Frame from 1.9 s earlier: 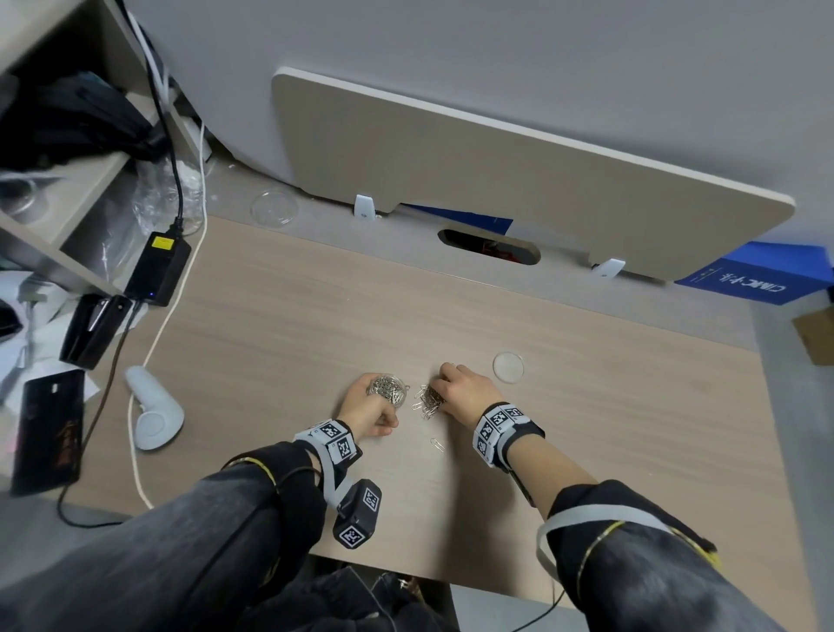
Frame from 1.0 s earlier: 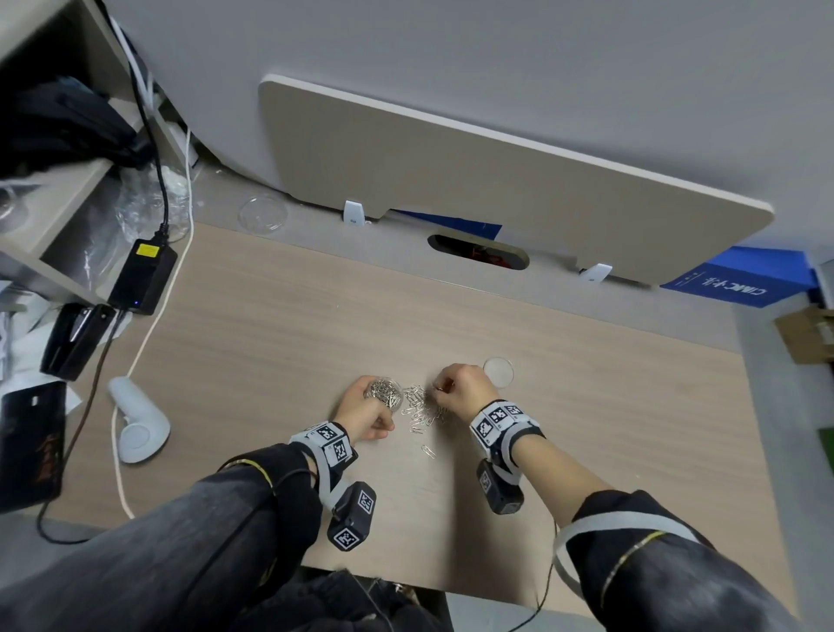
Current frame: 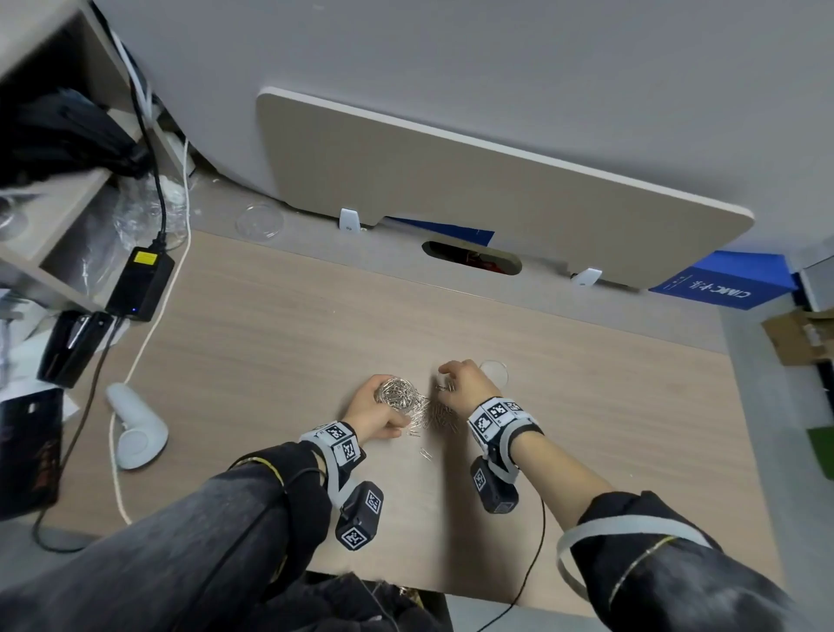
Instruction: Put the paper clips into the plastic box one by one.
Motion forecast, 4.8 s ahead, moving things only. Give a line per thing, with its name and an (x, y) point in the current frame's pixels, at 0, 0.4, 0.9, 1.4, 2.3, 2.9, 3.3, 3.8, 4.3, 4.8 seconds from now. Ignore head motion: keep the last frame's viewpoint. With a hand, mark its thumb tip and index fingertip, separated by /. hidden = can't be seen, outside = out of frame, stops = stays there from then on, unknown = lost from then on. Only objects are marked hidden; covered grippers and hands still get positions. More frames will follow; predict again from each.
small round clear plastic box: (397, 396) (385, 394) (385, 393) (379, 395) (370, 394) (368, 394) (370, 396) (377, 399) (402, 400) (397, 400)
bunch of silver paper clips: (430, 413) (415, 408) (429, 408) (429, 408) (414, 391) (407, 390) (410, 401) (416, 407) (421, 413) (422, 423)
left hand: (407, 426)/(402, 386) (398, 420)/(392, 384) (395, 423)/(392, 385) (389, 427)/(385, 390) (380, 423)/(376, 388) (378, 422)/(375, 388) (382, 426)/(377, 390) (388, 427)/(384, 390) (409, 433)/(410, 392) (408, 432)/(410, 392)
right hand: (443, 393)/(440, 372) (436, 410)/(420, 394) (433, 463)/(415, 471) (470, 414)/(467, 407) (405, 405)/(432, 390) (426, 401)/(429, 392) (422, 401)/(426, 399) (425, 401)/(434, 401) (406, 384)/(414, 383) (411, 396)/(403, 387)

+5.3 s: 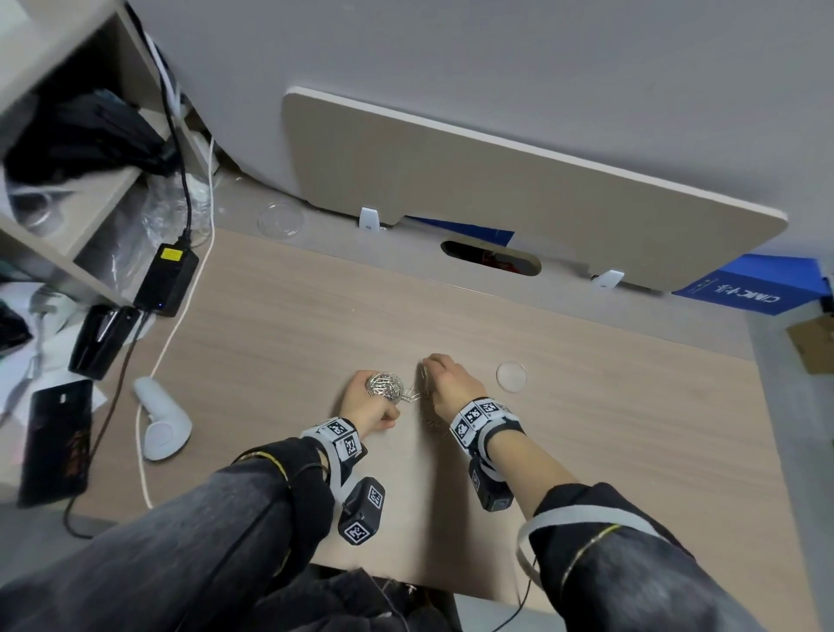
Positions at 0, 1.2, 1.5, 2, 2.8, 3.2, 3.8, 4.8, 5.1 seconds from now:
small round clear plastic box: (384, 388) (394, 387) (393, 388) (393, 388) (393, 386) (394, 387) (401, 387) (415, 383) (411, 384)
bunch of silver paper clips: (422, 390) (432, 415) (430, 415) (433, 408) (425, 408) (423, 406) (438, 396) (438, 409) (438, 409)
left hand: (392, 417)/(389, 382) (400, 416)/(398, 382) (399, 417)/(398, 382) (398, 417)/(397, 382) (398, 417)/(397, 382) (398, 417)/(398, 381) (406, 416)/(405, 380) (420, 416)/(421, 375) (419, 414)/(418, 377)
right hand: (442, 393)/(425, 364) (440, 433)/(437, 370) (444, 438)/(427, 390) (440, 427)/(453, 372) (442, 416)/(440, 407) (452, 445)/(452, 427) (442, 388)/(445, 388) (442, 365)/(430, 365) (433, 378)/(419, 373)

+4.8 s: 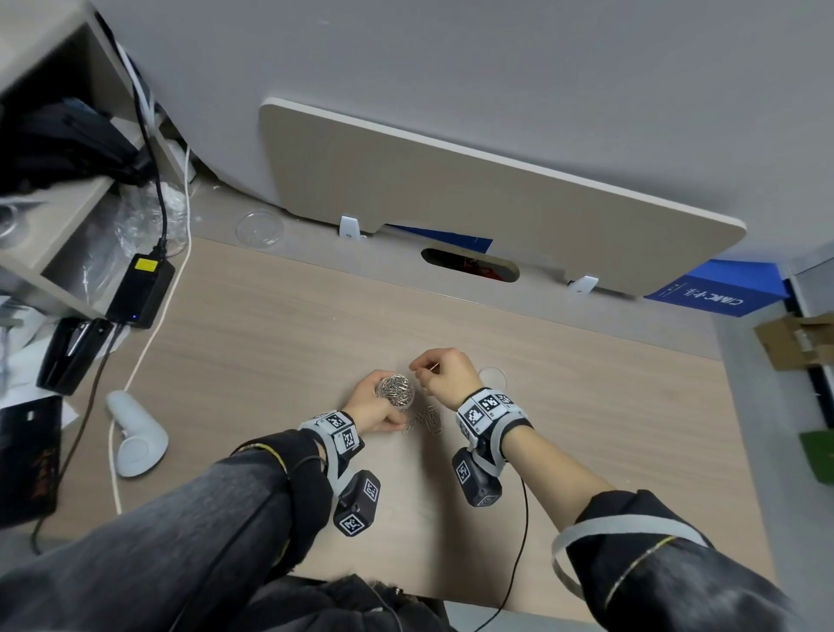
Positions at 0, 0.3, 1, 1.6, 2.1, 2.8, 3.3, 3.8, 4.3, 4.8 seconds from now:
small round clear plastic box: (396, 391) (393, 391) (375, 388) (378, 398) (375, 404) (364, 404) (377, 402) (382, 401) (379, 404) (373, 408)
bunch of silver paper clips: (427, 418) (427, 418) (427, 418) (427, 418) (413, 418) (406, 411) stops
left hand: (402, 424)/(403, 383) (401, 422)/(399, 385) (386, 418)/(379, 382) (387, 428)/(382, 391) (385, 434)/(381, 396) (373, 434)/(369, 398) (384, 432)/(383, 397) (389, 431)/(387, 394) (386, 435)/(385, 397) (381, 438)/(380, 400)
right hand: (423, 372)/(411, 372) (414, 385)/(401, 381) (438, 401)/(431, 379) (449, 417)/(453, 411) (393, 430)/(437, 408) (407, 424)/(423, 404) (411, 439)/(412, 440) (438, 433)/(436, 425) (431, 425)/(425, 412) (415, 428)/(410, 426)

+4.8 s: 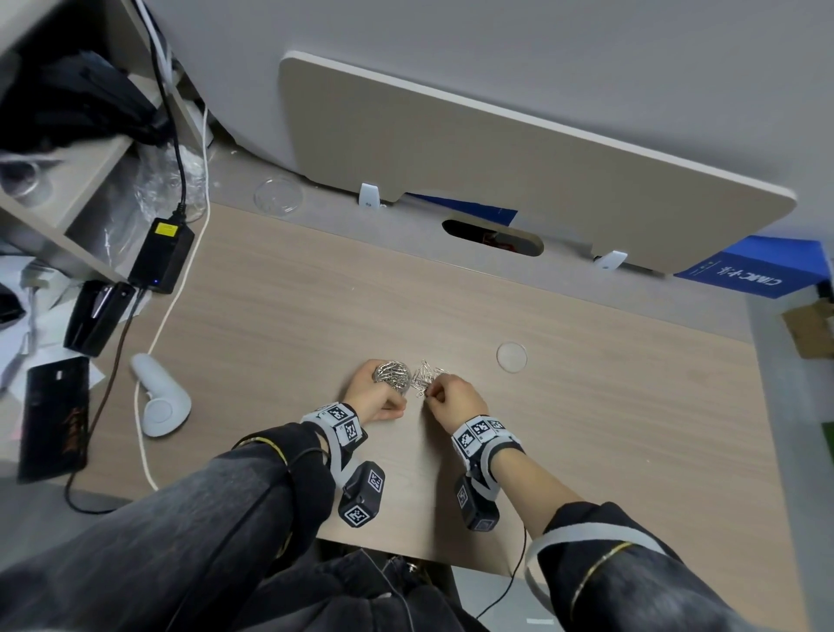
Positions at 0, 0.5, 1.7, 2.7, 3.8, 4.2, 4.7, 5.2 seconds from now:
bunch of silver paper clips: (426, 378) (424, 378) (428, 377) (427, 381) (427, 382) (421, 374) (412, 369) (405, 363)
right hand: (434, 400)/(429, 398) (427, 401)/(426, 362) (427, 385)/(451, 382) (435, 390)/(438, 394) (427, 407)/(453, 368) (434, 388)/(437, 375) (409, 378)/(423, 364) (419, 377)/(422, 363)

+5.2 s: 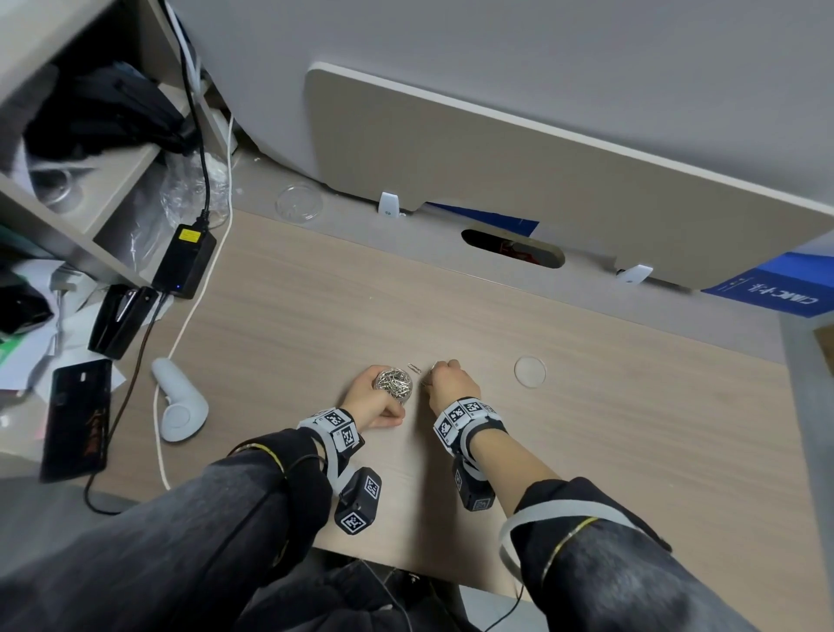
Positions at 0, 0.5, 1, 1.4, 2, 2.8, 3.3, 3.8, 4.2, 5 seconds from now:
small round clear plastic box: (394, 386) (393, 389) (397, 392) (415, 394) (415, 387) (403, 371) (406, 374) (411, 379) (410, 381) (403, 382)
bunch of silver paper clips: (421, 374) (430, 375) (437, 389) (439, 381) (439, 408) (439, 408) (439, 408) (439, 408) (442, 402) (435, 402)
left hand: (399, 418)/(401, 377) (398, 421)/(401, 381) (401, 425)/(403, 384) (419, 427)/(424, 387) (420, 419)/(421, 378) (409, 403)/(409, 364) (411, 406)/(412, 367) (415, 411)/(418, 371) (413, 412)/(417, 373) (406, 414)/(409, 374)
right hand: (434, 390)/(438, 375) (436, 391)/(442, 383) (444, 396)/(445, 399) (442, 383)/(452, 391) (463, 365)/(455, 362) (464, 389)/(441, 359) (473, 412)/(447, 379) (453, 412)/(454, 387) (459, 421)/(448, 395) (443, 407)/(438, 397)

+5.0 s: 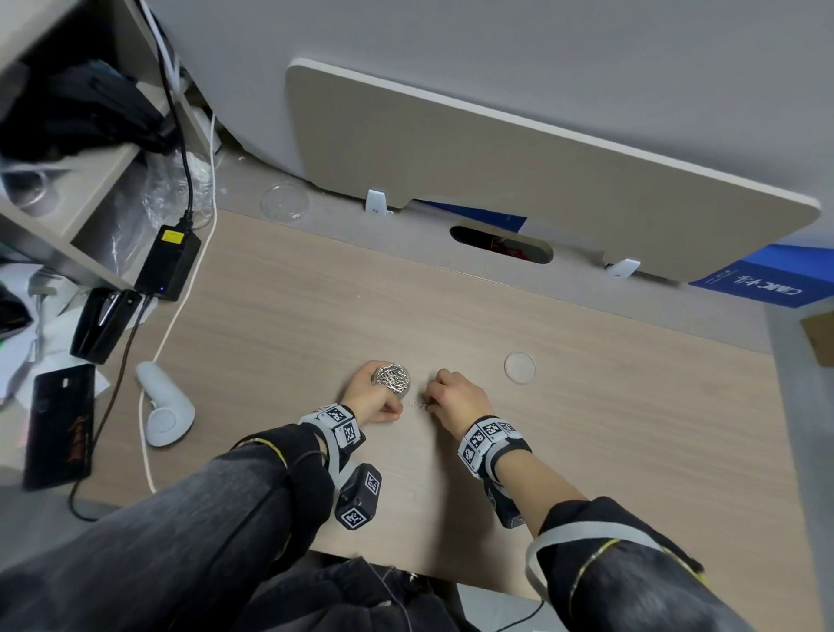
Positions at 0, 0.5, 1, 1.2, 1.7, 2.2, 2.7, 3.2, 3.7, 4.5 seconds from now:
small round clear plastic box: (392, 381) (395, 380) (404, 381) (408, 378) (408, 383) (407, 385) (408, 382) (412, 379) (394, 377) (391, 375)
bunch of silver paper clips: (425, 400) (425, 389) (425, 377) (430, 385) (443, 404) (444, 405) (441, 391) hidden hidden hidden
left hand: (395, 412)/(398, 372) (399, 412)/(401, 373) (406, 413)/(409, 373) (418, 413)/(426, 374) (413, 415)/(416, 375) (412, 416)/(414, 377) (413, 414)/(416, 375) (419, 412)/(418, 370) (402, 409)/(400, 370) (398, 407)/(396, 367)
right hand: (433, 405)/(428, 395) (448, 405)/(442, 385) (425, 378)/(429, 382) (413, 381)/(415, 383) (464, 411)/(457, 405) (450, 407)/(451, 405) (440, 395)/(446, 399) (457, 359)/(449, 358) (433, 401)/(424, 391) (417, 396)/(424, 397)

